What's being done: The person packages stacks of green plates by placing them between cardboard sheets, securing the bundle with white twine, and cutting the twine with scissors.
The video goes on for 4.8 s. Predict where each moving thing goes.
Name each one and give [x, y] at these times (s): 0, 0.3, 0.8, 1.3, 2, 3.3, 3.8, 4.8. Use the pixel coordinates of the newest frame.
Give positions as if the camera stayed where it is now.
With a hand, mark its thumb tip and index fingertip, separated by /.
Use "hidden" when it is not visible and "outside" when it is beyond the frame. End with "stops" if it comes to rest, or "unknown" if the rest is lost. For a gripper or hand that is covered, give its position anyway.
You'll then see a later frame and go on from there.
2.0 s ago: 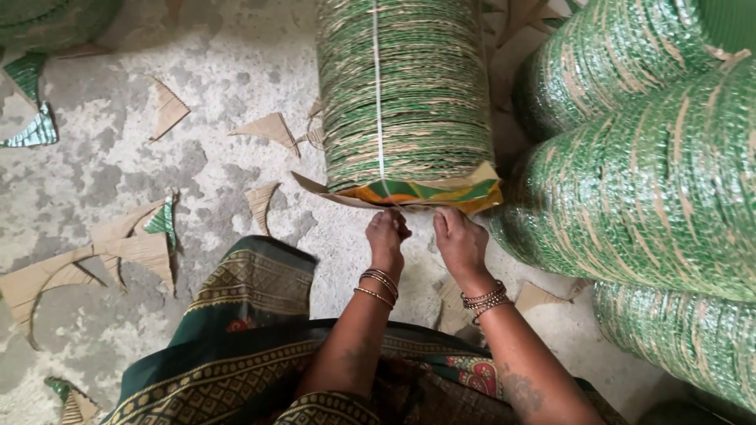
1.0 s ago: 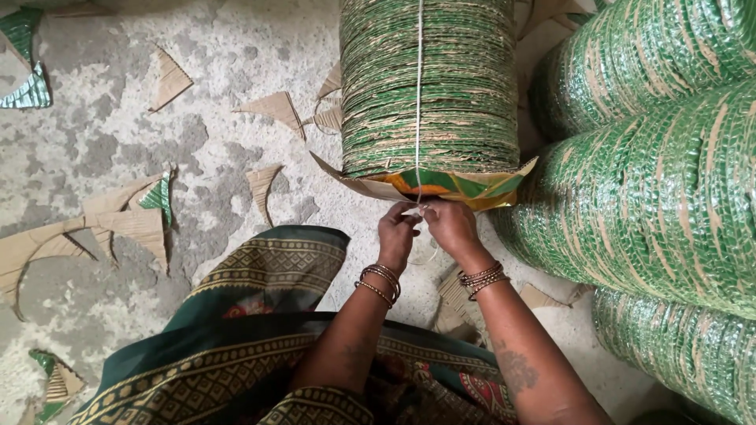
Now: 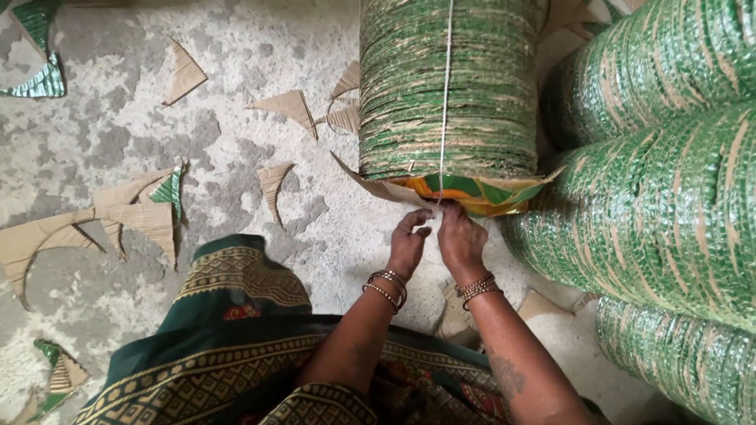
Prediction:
bundle of green plates with cardboard end sheet: [448, 97] [444, 96] [446, 96] [445, 58] [460, 64] stops
white twine: [442, 162] [439, 161] [428, 161] [393, 129] [390, 128] [391, 136] [394, 138] [401, 135]
left hand: [425, 232]/[431, 215] [425, 234]/[436, 215] [425, 216]/[427, 215] [409, 233]/[410, 235] [405, 211]/[404, 211] [405, 210]/[408, 215] [411, 214]/[414, 219] [403, 210]/[406, 210]
right hand: [448, 211]/[449, 209] [444, 204]/[446, 203] [432, 207]/[427, 210] [422, 211]/[415, 214] [419, 224]/[417, 218] [419, 212]/[410, 207] [424, 213]/[420, 218] [421, 219]/[416, 217]

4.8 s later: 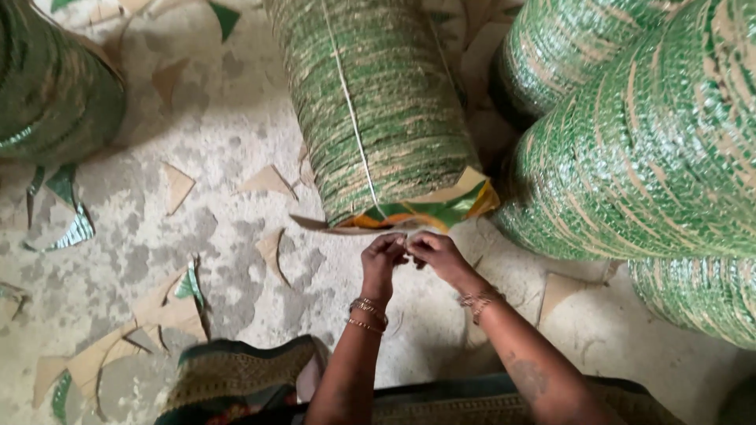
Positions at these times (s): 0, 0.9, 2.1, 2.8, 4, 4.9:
right hand: [413, 245]/[409, 244] [399, 255]/[402, 256] [415, 237]/[412, 238] [440, 219]/[440, 218] [408, 238]/[403, 235] [413, 246]/[400, 234]

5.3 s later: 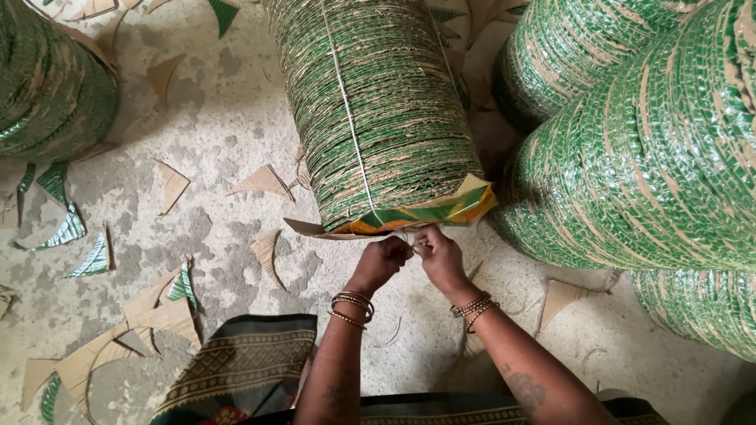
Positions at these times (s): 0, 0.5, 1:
left hand: [405, 253]/[407, 252] [390, 255]/[395, 252] [385, 258]/[391, 254]

